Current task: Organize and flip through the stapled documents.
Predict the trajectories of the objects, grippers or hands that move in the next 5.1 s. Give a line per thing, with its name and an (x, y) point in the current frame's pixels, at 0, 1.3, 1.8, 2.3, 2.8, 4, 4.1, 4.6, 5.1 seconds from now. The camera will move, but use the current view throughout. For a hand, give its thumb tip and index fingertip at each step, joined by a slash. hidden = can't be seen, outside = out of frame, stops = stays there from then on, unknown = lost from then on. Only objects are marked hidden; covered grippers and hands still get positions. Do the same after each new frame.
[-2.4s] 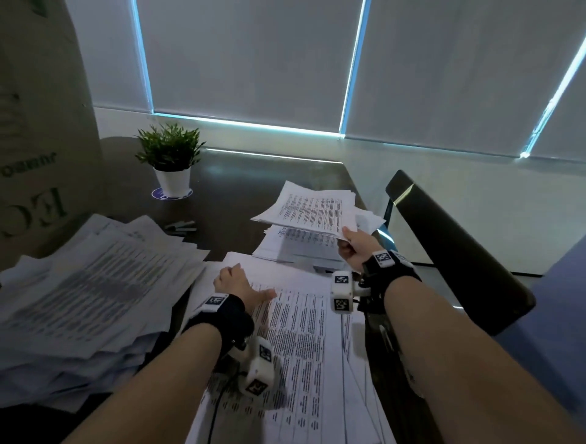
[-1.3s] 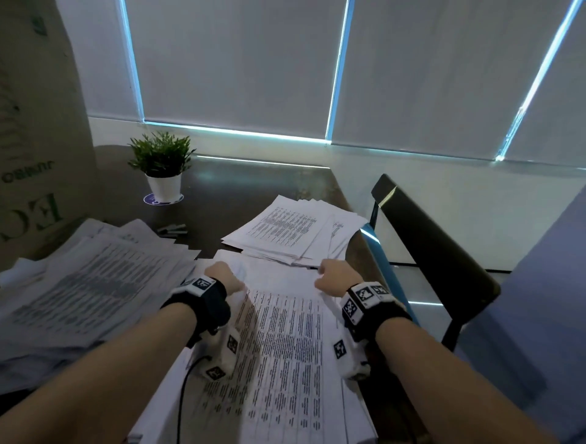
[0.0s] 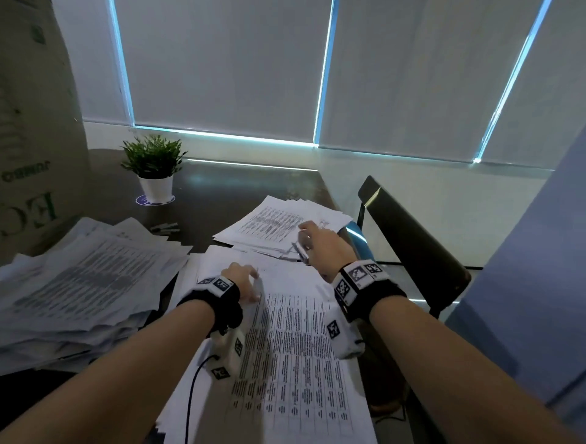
metal staple remover: (301, 249) (268, 290) (283, 292) (316, 293) (360, 321) hidden hidden hidden (350, 302)
stapled printed document: (288, 342) (282, 345) (282, 345) (282, 345) (294, 349) (269, 250) (269, 249) (293, 217) (289, 229)
stapled printed document: hidden hidden hidden hidden hidden (286, 365) (286, 365) (286, 365) (270, 323)
left hand: (260, 296)/(255, 275) (277, 314)/(251, 267) (279, 316)/(253, 267) (287, 315)/(248, 288) (234, 300)/(227, 303) (240, 231)/(230, 233) (235, 227)/(229, 230) (258, 301)/(243, 275) (255, 259)/(248, 252)
right hand: (310, 244)/(303, 225) (268, 281)/(262, 285) (280, 277)/(267, 275) (308, 276)/(309, 281) (348, 294)/(348, 288) (310, 288)/(309, 283) (316, 291)/(313, 285) (311, 242)/(310, 242) (305, 230)/(307, 238)

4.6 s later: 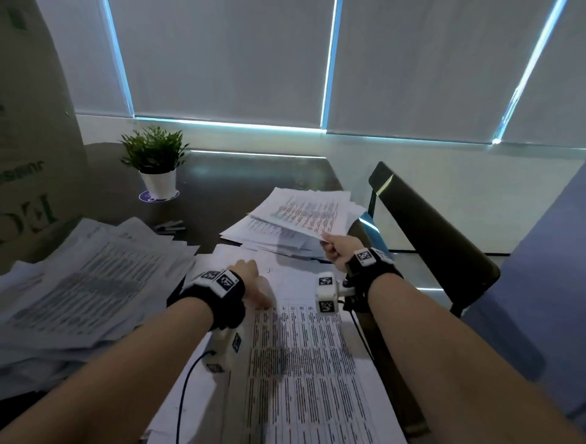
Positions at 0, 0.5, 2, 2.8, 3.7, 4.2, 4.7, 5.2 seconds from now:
metal staple remover: hidden (381, 320) (381, 320) (401, 328) (288, 302) (282, 300) (271, 294) (303, 291)
stapled printed document: (305, 212) (302, 226) stops
stapled printed document: (298, 359) (283, 324) (286, 352) (296, 343) (299, 348) stops
left hand: (270, 305)/(253, 276) (266, 260)/(257, 251) (261, 268)/(250, 261) (261, 292)/(254, 296) (268, 290)/(255, 293) (271, 293)/(257, 291) (269, 297)/(257, 294) (272, 298)/(254, 288)
right hand: (324, 238)/(324, 239) (317, 225)/(319, 234) (355, 280)/(363, 277) (380, 306)/(362, 279) (287, 288)/(278, 269) (283, 288)/(283, 276) (277, 290)/(267, 278) (299, 281)/(283, 273)

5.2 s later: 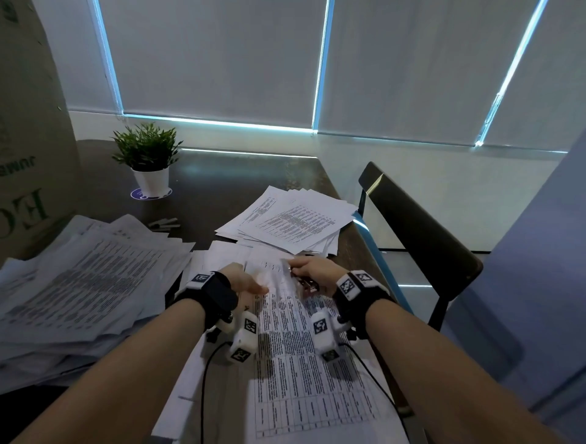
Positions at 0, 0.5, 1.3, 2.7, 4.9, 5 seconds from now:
metal staple remover: (304, 282) (302, 287) (285, 287) (376, 319) hidden hidden
stapled printed document: (293, 342) (300, 342) (300, 339) (280, 308) (280, 217) (280, 217)
left hand: (270, 292)/(251, 283) (275, 291)/(256, 284) (275, 273)/(253, 265) (234, 236)/(235, 241) (235, 299)/(236, 290) (241, 302)/(238, 292)
right hand: (296, 275)/(280, 268) (310, 287)/(290, 286) (290, 283)/(285, 280) (367, 298)/(361, 294) (330, 275)/(330, 276) (326, 271)/(324, 273)

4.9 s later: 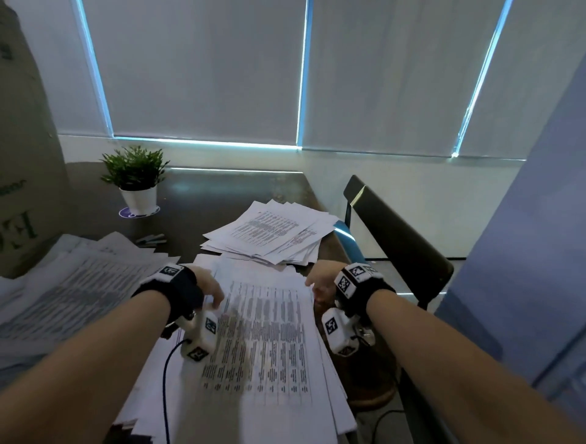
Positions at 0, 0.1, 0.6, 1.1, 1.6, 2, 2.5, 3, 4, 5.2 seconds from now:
metal staple remover: hidden hidden (338, 307) (351, 303) (299, 266) (270, 292) (264, 293) (260, 295) (285, 292) (293, 294)
stapled printed document: (261, 334) (267, 338) (276, 343) stops
left hand: (215, 307)/(217, 299) (221, 310)/(219, 301) (244, 288)/(228, 281) (231, 292)/(234, 258) (267, 305)/(239, 283) (269, 310)/(239, 279) (270, 312)/(239, 279) (269, 313)/(238, 279) (270, 311)/(250, 280) (282, 330)/(261, 281)
right hand: (307, 281)/(307, 282) (303, 278)/(301, 280) (336, 324)/(349, 294) (348, 301)/(352, 293) (305, 265)/(301, 259) (275, 288)/(261, 276) (269, 289)/(260, 279) (263, 287)/(255, 275) (296, 291)/(275, 293) (291, 280)/(274, 281)

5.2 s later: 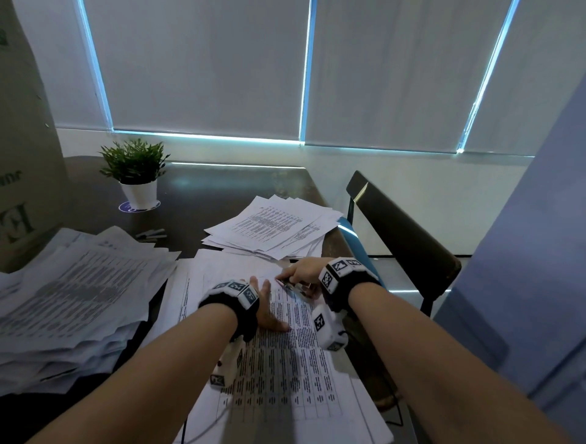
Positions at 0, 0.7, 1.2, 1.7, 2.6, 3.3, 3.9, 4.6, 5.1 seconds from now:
metal staple remover: (297, 290) (332, 300) hidden hidden hidden (347, 308) (347, 308) (347, 308) (308, 297)
stapled printed document: (282, 341) (282, 341) (276, 338) (272, 344) (272, 281) (288, 200) (276, 220) (282, 228) (282, 228)
stapled printed document: hidden hidden hidden hidden (208, 277) (262, 295) (259, 293) (284, 330) (293, 351)
left hand: (286, 328)/(264, 277) (287, 325)/(262, 294) (234, 315)/(212, 307) (248, 313)/(225, 300) (204, 259)/(210, 270) (207, 272)/(196, 264) (211, 267)/(210, 272) (232, 293)/(231, 295) (255, 295)/(247, 293)
right hand: (296, 276)/(278, 277) (325, 291)/(321, 292) (295, 303)/(306, 285) (278, 328)/(301, 298) (312, 252)/(313, 261) (306, 212)/(315, 215) (306, 235)/(304, 237) (349, 287)/(348, 280) (298, 284)/(293, 264)

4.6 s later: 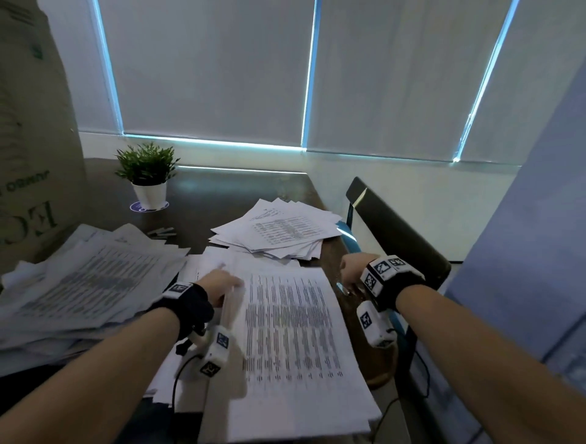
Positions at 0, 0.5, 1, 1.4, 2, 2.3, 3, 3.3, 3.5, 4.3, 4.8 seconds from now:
metal staple remover: (348, 292) (307, 286) (343, 295) (306, 284) (294, 289) (286, 287) (292, 293) (295, 295) (307, 283) (349, 310) (333, 295)
stapled printed document: (286, 320) (294, 339) (294, 337) (296, 337) (296, 338) (294, 337) (296, 336) (295, 335) (295, 335) (283, 311) (260, 213)
left hand: (239, 285)/(237, 287) (259, 287)/(252, 286) (254, 284)/(255, 285) (269, 284)/(263, 287) (275, 288)/(256, 285) (275, 289)/(255, 286) (274, 288)/(256, 280) (273, 287)/(253, 280) (273, 287)/(254, 280) (246, 282)/(240, 272) (215, 195)/(211, 204)
right hand: (345, 282)/(345, 276) (299, 277)/(295, 260) (339, 279)/(328, 280) (299, 274)/(290, 258) (291, 280)/(280, 268) (285, 278)/(274, 270) (290, 277)/(278, 281) (292, 278)/(280, 279) (297, 274)/(284, 273) (343, 296)/(336, 287) (304, 248)/(303, 251)

